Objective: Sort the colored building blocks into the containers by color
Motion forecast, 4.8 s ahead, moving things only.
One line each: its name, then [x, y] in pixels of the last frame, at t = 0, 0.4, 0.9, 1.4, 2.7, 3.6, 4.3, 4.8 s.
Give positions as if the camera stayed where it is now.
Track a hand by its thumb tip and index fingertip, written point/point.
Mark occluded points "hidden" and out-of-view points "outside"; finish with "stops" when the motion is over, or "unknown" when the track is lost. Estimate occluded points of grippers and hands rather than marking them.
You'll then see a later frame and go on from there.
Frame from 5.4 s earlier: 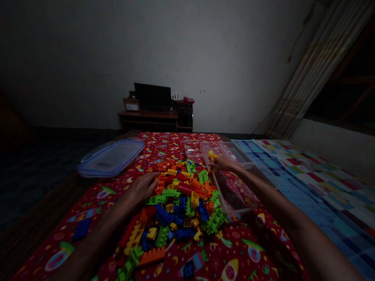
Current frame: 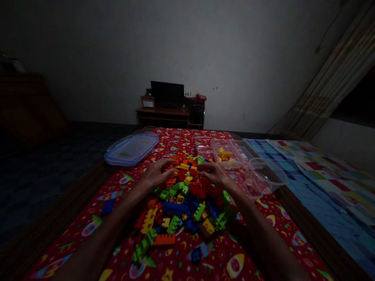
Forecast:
small bunch of orange blocks: hidden hidden hidden [174, 154] [189, 166] [192, 147] [202, 146] [202, 146]
left hand: [175, 169]/[175, 163] [167, 172]/[172, 168] [173, 178]/[177, 163] [176, 159]/[176, 148] [195, 181]/[192, 160] [170, 161]/[173, 156] [164, 172]/[167, 170] [170, 165]/[167, 161]
right hand: [201, 174]/[194, 169] [207, 185]/[200, 178] [211, 178]/[206, 170] [209, 190]/[200, 182] [186, 167]/[186, 163] [193, 147]/[193, 151] [195, 151]/[195, 154] [184, 168]/[187, 166]

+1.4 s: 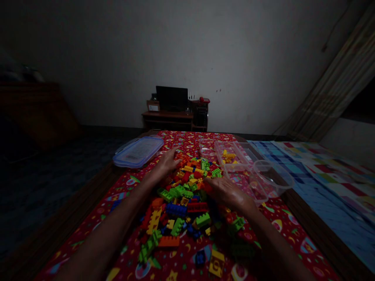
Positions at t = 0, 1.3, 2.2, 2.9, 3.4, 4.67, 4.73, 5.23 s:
small bunch of orange blocks: [178, 157] [193, 168] [196, 150] [205, 149] stops
left hand: [180, 161]/[180, 151] [199, 183]/[196, 163] [174, 163]/[178, 159] [169, 174]/[171, 172] [174, 167]/[172, 164] [179, 169]/[179, 168] [180, 170]/[180, 169] [182, 170]/[182, 168]
right hand: [212, 193]/[204, 185] [190, 170]/[190, 165] [197, 149]/[197, 154] [199, 154]/[199, 156] [188, 170]/[191, 169] [201, 170]/[200, 167] [201, 169]/[200, 165] [203, 170]/[204, 167]

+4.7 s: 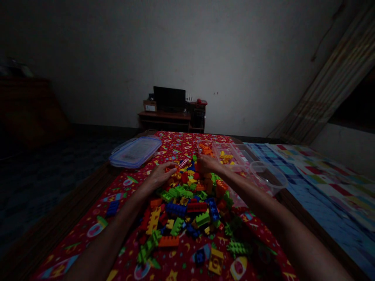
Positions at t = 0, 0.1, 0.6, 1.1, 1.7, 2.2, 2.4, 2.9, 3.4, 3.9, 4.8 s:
bunch of orange blocks: hidden hidden [198, 164] [189, 166] [206, 156] [206, 149] stops
handful of orange blocks: hidden hidden hidden hidden hidden hidden hidden hidden hidden [210, 173] [235, 157]
left hand: [179, 169]/[178, 168] [180, 170]/[179, 169] [182, 170]/[181, 168] [184, 167]/[187, 163] [184, 163]/[185, 156] [175, 161]/[177, 155] [176, 161]/[178, 156] [197, 184]/[203, 182] [197, 187]/[202, 183] [207, 179]/[208, 172] [216, 186]/[222, 183]
right hand: [200, 170]/[198, 167] [200, 169]/[199, 166] [201, 170]/[203, 167] [181, 170]/[183, 171] [201, 158]/[201, 159] [207, 139]/[207, 140] [210, 140]/[211, 142] [222, 176]/[224, 179] [220, 174]/[214, 165] [210, 170]/[208, 169] [229, 156]/[227, 157]

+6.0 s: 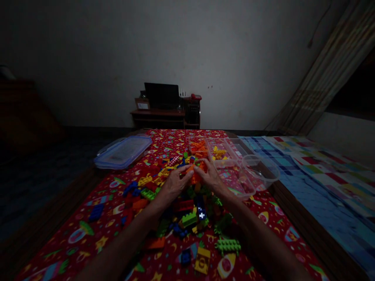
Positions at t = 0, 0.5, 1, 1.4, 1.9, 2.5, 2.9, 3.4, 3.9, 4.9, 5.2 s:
handful of orange blocks: [197, 169] [192, 171] [193, 175] [203, 138] [198, 147] stops
long yellow block: [137, 224] [137, 224] [137, 224] [137, 224] [137, 224] [137, 224] [137, 224] [137, 224] [137, 224] [144, 229] [163, 200]
left hand: [195, 170]/[196, 169] [188, 172]/[190, 169] [185, 173]/[189, 178] [161, 157]/[169, 154] [143, 153]/[150, 150] [99, 146]/[109, 141] [111, 146]/[122, 143] [131, 152]/[140, 150] [133, 201]/[136, 186] [143, 242]/[145, 215] [160, 205]/[164, 192]
right hand: [195, 167]/[195, 164] [189, 176]/[187, 168] [185, 184]/[187, 171] [196, 143]/[200, 137] [196, 138]/[195, 136] [144, 166]/[142, 165] [165, 150]/[163, 150] [182, 157]/[182, 161] [185, 200]/[178, 199] [193, 183]/[187, 168] [193, 180]/[190, 176]

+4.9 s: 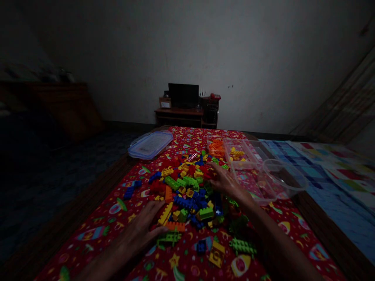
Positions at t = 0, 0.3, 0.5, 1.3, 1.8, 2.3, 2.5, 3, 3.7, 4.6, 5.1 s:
bunch of red blocks: hidden [207, 174] [208, 172] [203, 172] [206, 175] [211, 171] [241, 154] [244, 165] hidden [246, 185] [246, 185]
long yellow block: [165, 213] [183, 191] hidden hidden hidden hidden [193, 192] stops
left hand: [164, 224]/[166, 202] [181, 195]/[184, 183] [195, 179]/[196, 171] [204, 176]/[206, 167] [203, 173]/[205, 159] [207, 176]/[204, 153] [177, 152]/[182, 146] [162, 162]/[164, 161] [169, 165]/[166, 161] [169, 153]/[169, 148] [170, 166]/[170, 159]
right hand: [210, 180]/[206, 165] [211, 177]/[208, 172] [214, 175]/[208, 172] [211, 177]/[207, 172] [208, 173]/[205, 165] [212, 164]/[210, 160] [236, 151]/[234, 155] [243, 163]/[243, 168] [221, 168]/[216, 169] [207, 163]/[205, 166] [193, 170]/[193, 169]

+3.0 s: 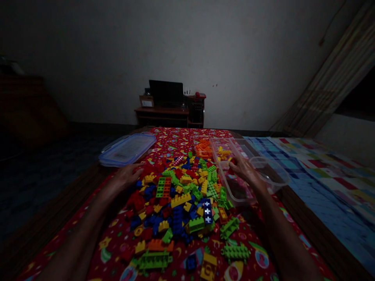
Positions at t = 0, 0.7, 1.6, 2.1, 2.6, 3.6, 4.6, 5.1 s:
bunch of red blocks: [233, 165] hidden [235, 186] stops
handful of red blocks: hidden hidden [147, 170] [151, 171] [146, 174] [172, 170] [170, 177] [182, 170]
left hand: [143, 169]/[145, 168] [152, 172]/[149, 167] [151, 158]/[150, 152] [154, 173]/[154, 164] [152, 170]/[152, 172] [181, 165]/[183, 166] [160, 160]/[166, 155] [162, 167]/[162, 152]
right hand: [231, 163]/[231, 168] [209, 171]/[204, 173] [195, 167]/[192, 170] [179, 175]/[179, 173] [187, 165]/[188, 169] [180, 176]/[179, 169] [174, 177]/[175, 178] [183, 177]/[186, 181]

